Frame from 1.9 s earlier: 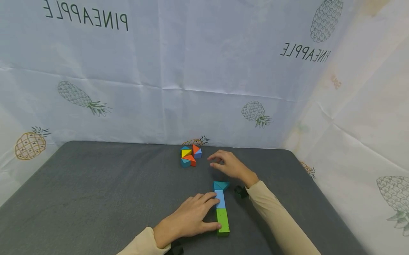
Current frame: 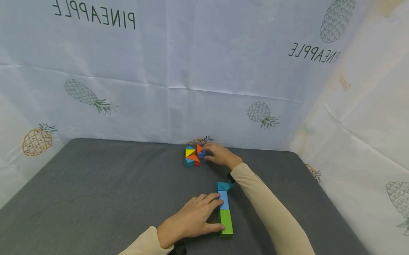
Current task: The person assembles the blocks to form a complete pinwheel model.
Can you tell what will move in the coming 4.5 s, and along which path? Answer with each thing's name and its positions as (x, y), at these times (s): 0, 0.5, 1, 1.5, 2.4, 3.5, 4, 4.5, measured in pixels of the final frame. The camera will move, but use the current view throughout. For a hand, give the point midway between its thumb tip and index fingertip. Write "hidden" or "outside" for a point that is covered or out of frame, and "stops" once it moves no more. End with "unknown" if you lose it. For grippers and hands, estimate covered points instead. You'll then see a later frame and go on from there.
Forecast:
small light blue triangular block: (202, 154) (203, 158) (203, 158) (206, 160) (213, 166) (219, 174) (220, 176) (222, 178)
right hand: (202, 156) (202, 158) (202, 159) (205, 160) (214, 167) (219, 175) stops

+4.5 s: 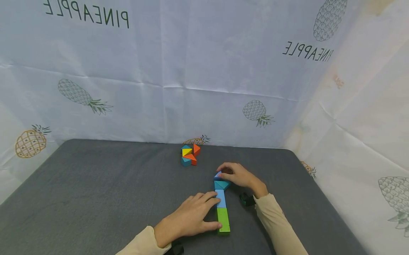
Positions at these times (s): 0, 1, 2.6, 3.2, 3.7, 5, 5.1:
right hand: (217, 176) (218, 180) (218, 178) (217, 172) (215, 166) (204, 155) (203, 155)

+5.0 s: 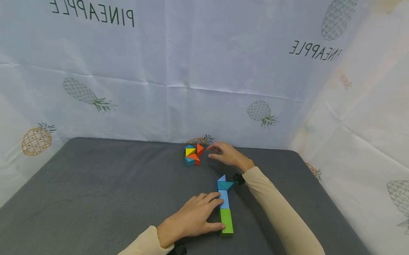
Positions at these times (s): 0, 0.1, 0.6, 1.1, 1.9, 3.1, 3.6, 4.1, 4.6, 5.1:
orange triangular block: (200, 149) (200, 149) (200, 149) (199, 150) (202, 154) (209, 161) (211, 163) (212, 166) (216, 168) (218, 170)
right hand: (208, 155) (206, 155) (200, 153) (196, 154) (198, 157) (208, 162) (209, 164) (210, 165) (213, 167) (216, 170)

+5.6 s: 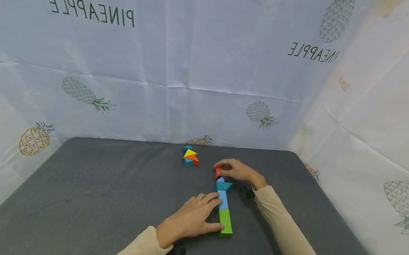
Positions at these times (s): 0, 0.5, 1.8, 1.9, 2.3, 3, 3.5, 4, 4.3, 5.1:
right hand: (216, 172) (217, 172) (218, 173) (218, 174) (219, 182) stops

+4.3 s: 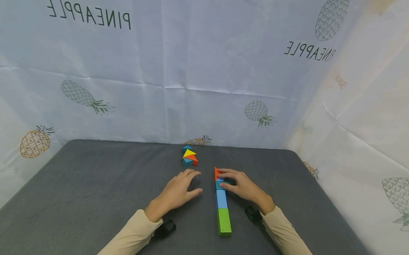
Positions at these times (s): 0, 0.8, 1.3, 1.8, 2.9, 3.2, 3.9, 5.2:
teal triangular block: (188, 162) (188, 162) (188, 162) (188, 162) (196, 172) (199, 175) (205, 179) (211, 180)
left hand: (201, 184) (192, 167) (189, 160) (188, 164) (197, 176) (198, 177) (205, 180) (211, 183)

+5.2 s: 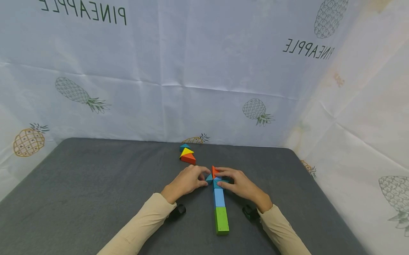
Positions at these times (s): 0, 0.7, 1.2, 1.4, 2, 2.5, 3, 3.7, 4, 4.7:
left hand: (209, 182) (209, 183) (205, 185) (206, 186) (206, 182) (207, 180) (207, 178) (208, 177) (208, 177) (204, 173)

